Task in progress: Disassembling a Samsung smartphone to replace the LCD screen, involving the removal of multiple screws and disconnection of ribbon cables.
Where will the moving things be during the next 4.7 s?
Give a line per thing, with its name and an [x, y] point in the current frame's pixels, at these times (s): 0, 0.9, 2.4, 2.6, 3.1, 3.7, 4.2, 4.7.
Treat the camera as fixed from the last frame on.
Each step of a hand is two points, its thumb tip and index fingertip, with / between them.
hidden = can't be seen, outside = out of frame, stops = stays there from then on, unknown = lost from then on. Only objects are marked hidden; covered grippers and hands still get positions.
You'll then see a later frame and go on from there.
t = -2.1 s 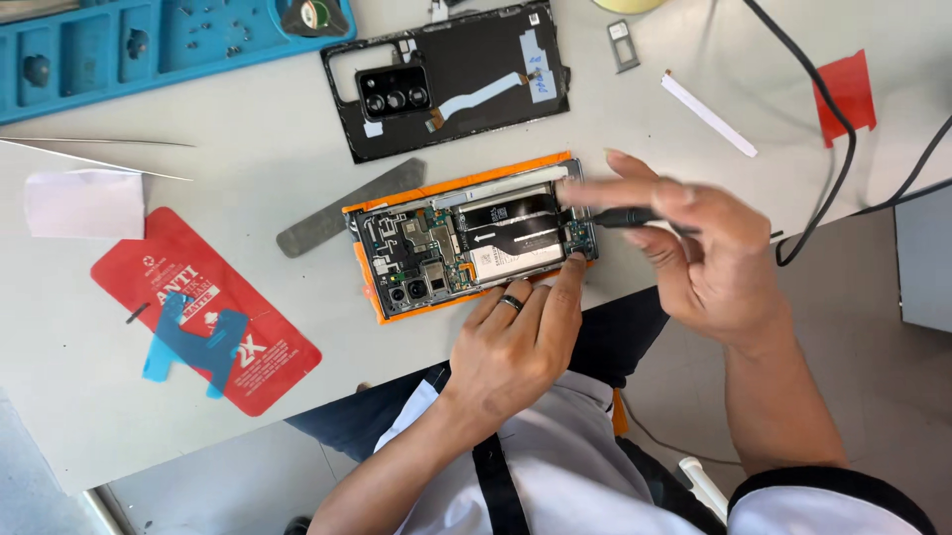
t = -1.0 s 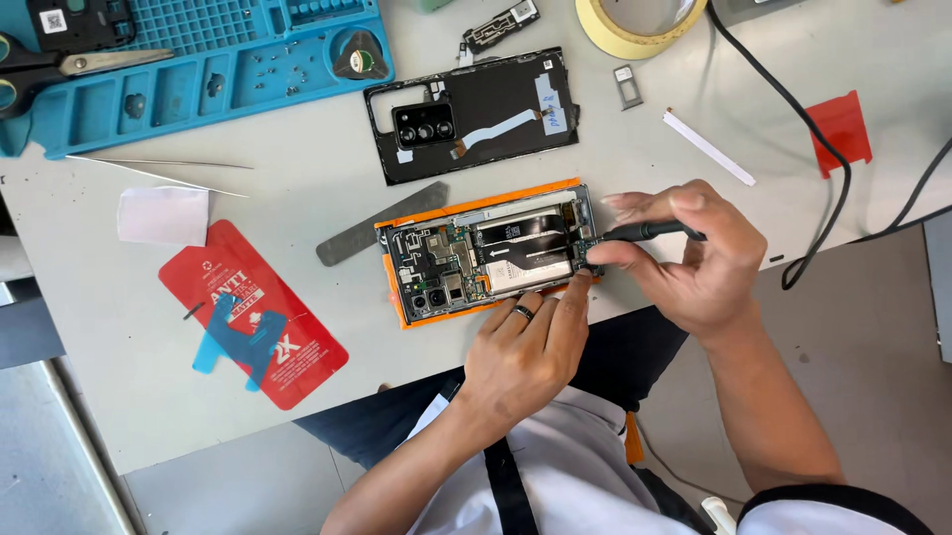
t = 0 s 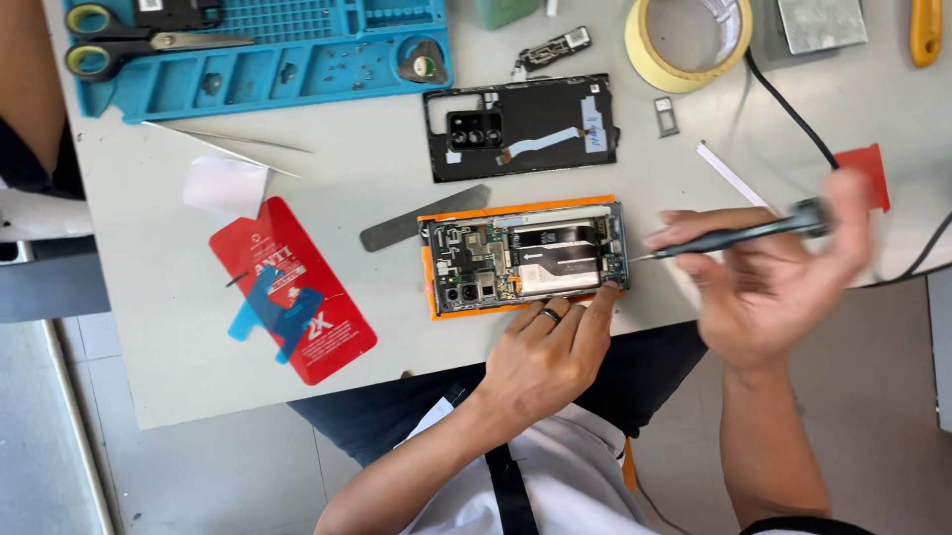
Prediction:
dark precision screwdriver: [729, 238] [604, 13] [628, 209] [623, 215] [631, 213] [630, 227] [651, 264] [644, 273]
small black phone speaker module: [555, 49] [565, 43] [614, 259] [614, 260] [621, 263] [624, 267] [619, 252] [616, 248]
left hand: [603, 306]/[610, 285] [602, 314]/[608, 290] [620, 309]/[620, 292] [617, 288]/[618, 287] [627, 285]/[622, 277] [633, 289]/[623, 280] [616, 289]/[619, 280] [604, 292]/[619, 268]
right hand: [690, 243]/[835, 181] [587, 47]/[595, 13] [597, 223]/[608, 218] [593, 228]/[606, 215] [593, 236]/[606, 219] [598, 236]/[612, 218] [643, 260]/[636, 246] [665, 258]/[618, 234]

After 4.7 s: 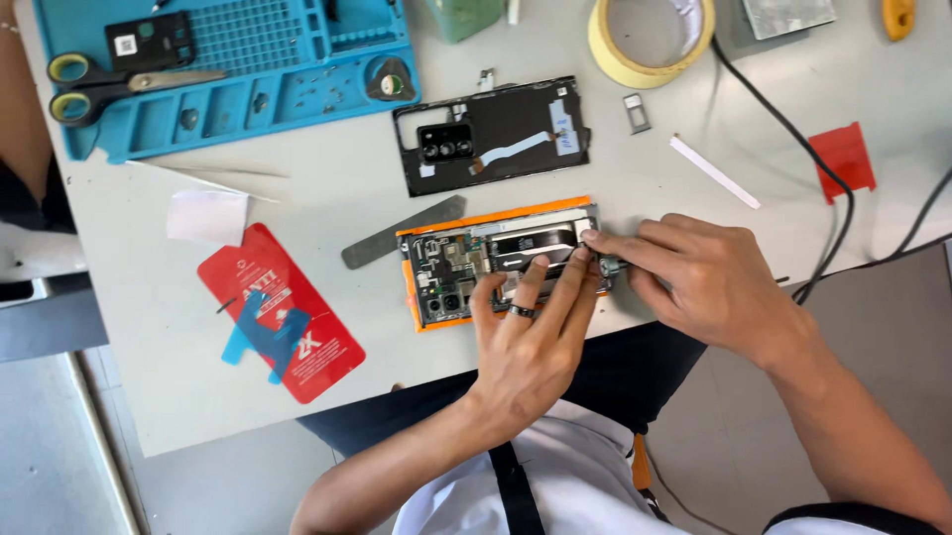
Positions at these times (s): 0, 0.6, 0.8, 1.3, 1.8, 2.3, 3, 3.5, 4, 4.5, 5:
dark precision screwdriver: [622, 267] [632, 251] [625, 255] [567, 254] [488, 267] [517, 229] [736, 165] [689, 153] [701, 139] [689, 107] [582, 86]
left hand: [578, 291]/[592, 265] [570, 314]/[586, 273] [559, 313]/[584, 281] [625, 344]/[591, 293] [617, 333]/[603, 286] [623, 336]/[583, 289] [645, 338]/[587, 277] [618, 385]/[583, 328] [376, 400]/[354, 391] [151, 361]/[166, 380] [180, 344]/[185, 366]
right hand: [642, 251]/[592, 231] [650, 253]/[590, 237] [638, 251]/[587, 238] [591, 238]/[520, 238] [502, 256]/[510, 252] [523, 232]/[477, 224] [713, 167]/[723, 178] [697, 165]/[658, 147] [684, 134]/[689, 127] [645, 114]/[728, 45] [532, 93]/outside

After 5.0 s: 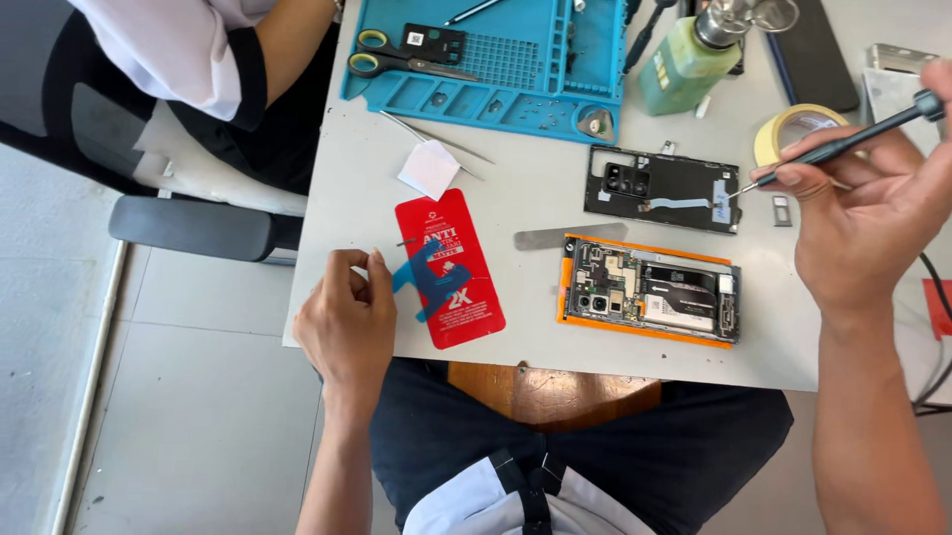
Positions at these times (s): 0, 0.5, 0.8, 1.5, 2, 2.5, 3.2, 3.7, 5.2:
dark precision screwdriver: [833, 149] [808, 85] [622, 33] [558, 20] [560, 18] [657, 79] [835, 244] [833, 247] [831, 253]
left hand: [374, 256]/[366, 276] [383, 258]/[368, 273] [376, 255]/[371, 273] [381, 263]/[366, 268] [382, 263]/[365, 268] [369, 253]/[367, 268] [746, 348]/[736, 290] [738, 333]/[739, 285] [721, 312]/[747, 310]
right hand: [780, 147]/[922, 78] [757, 82]/[888, 8] [593, 38]/outside [543, 25]/outside [542, 25]/outside [633, 81]/[741, 4] [831, 230]/[893, 207] [827, 233]/[894, 209] [783, 270]/[859, 229]

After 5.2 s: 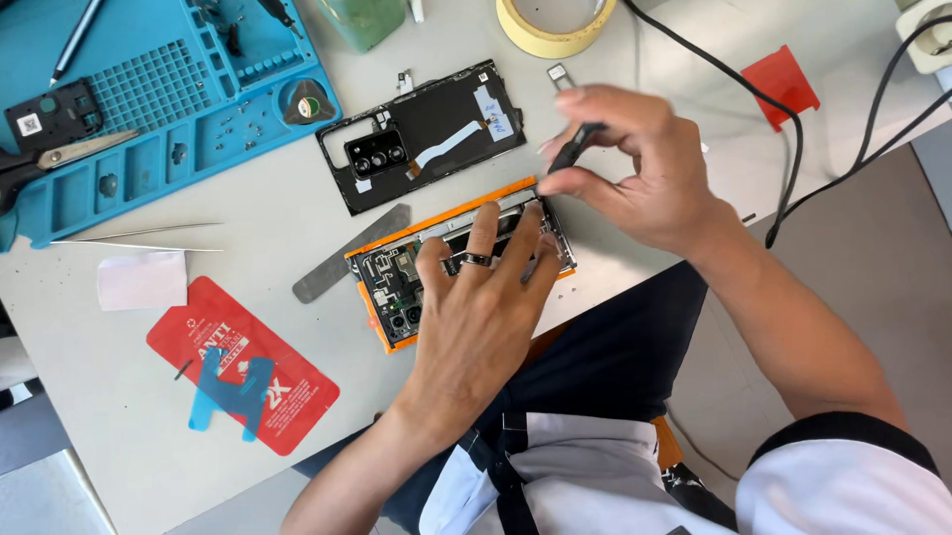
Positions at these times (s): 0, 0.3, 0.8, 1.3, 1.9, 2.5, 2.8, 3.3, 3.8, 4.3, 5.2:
dark precision screwdriver: [573, 149] [582, 152] [574, 165] [574, 158] [556, 171] [170, 76] [185, 45] [213, 54] [243, 39] [331, 106] [624, 162]
left hand: [513, 266]/[538, 247] [528, 272]/[545, 250] [534, 285]/[542, 268] [530, 296]/[538, 271] [529, 299]/[537, 272] [533, 306]/[528, 271] [524, 306]/[524, 281] [507, 306]/[512, 276] [518, 302]/[522, 279] [529, 299]/[534, 276] [481, 327]/[554, 281]
right hand: [544, 188]/[579, 110] [542, 190]/[597, 112] [535, 205]/[578, 129] [539, 196]/[589, 116] [546, 193]/[560, 124] [165, 112]/outside [165, 38]/[175, 40] [205, 21]/[202, 41] [243, 14]/outside [316, 75]/[327, 83] [587, 176]/[690, 76]

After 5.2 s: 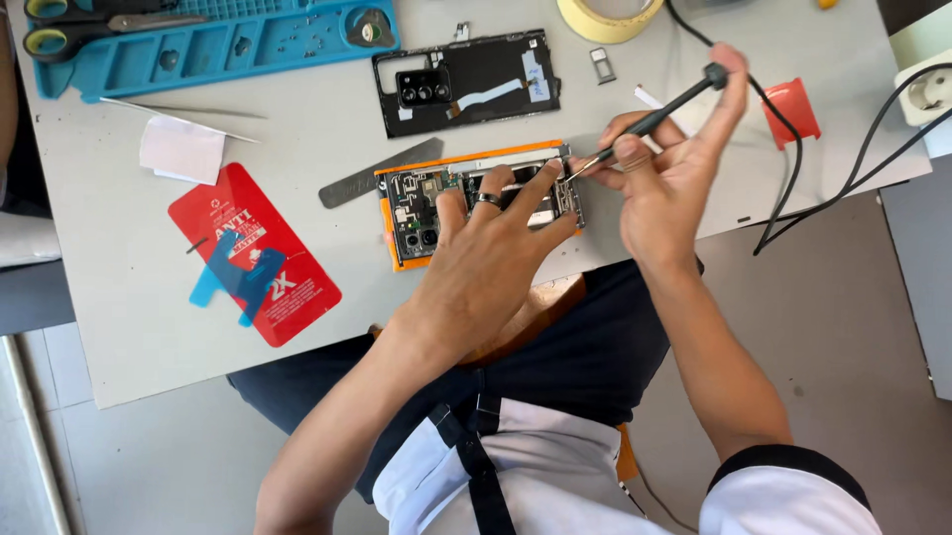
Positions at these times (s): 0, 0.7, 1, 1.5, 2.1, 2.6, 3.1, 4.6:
dark precision screwdriver: [649, 122] [639, 117] [639, 120] [639, 122] [644, 124] [600, 149] [605, 131] [630, 108]
left hand: [487, 258]/[564, 226] [537, 272]/[564, 224] [510, 258]/[563, 223] [495, 249]/[559, 225] [505, 244]/[574, 225] [555, 290]/[569, 226] [550, 291]/[569, 223] [559, 252]/[561, 258]
right hand: [616, 123]/[718, 57] [610, 117]/[700, 53] [607, 122]/[698, 60] [609, 123]/[699, 61] [613, 126]/[703, 65] [558, 184]/[618, 102] [577, 189]/[645, 72] [612, 116]/[684, 39]

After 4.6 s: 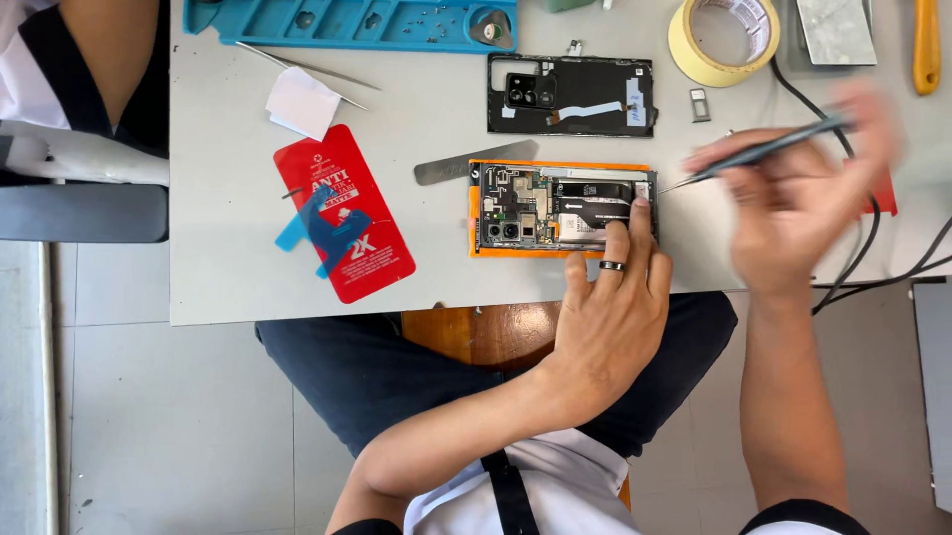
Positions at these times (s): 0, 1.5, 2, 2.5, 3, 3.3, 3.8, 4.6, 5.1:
dark precision screwdriver: [759, 150] [660, 246] outside outside outside outside outside [579, 99] [573, 100]
left hand: [642, 272]/[640, 278] [495, 193]/[507, 179] [535, 261]/[494, 172] [518, 242]/[481, 169] [518, 241]/[483, 171] [518, 242]/[482, 170] [520, 239]/[481, 164] [535, 252]/[498, 168] [533, 250]/[498, 166]
right hand: [735, 155]/[834, 97] [667, 227]/[633, 191] [469, 27]/outside outside outside outside outside [553, 97]/[618, 30] [550, 101]/[610, 28]

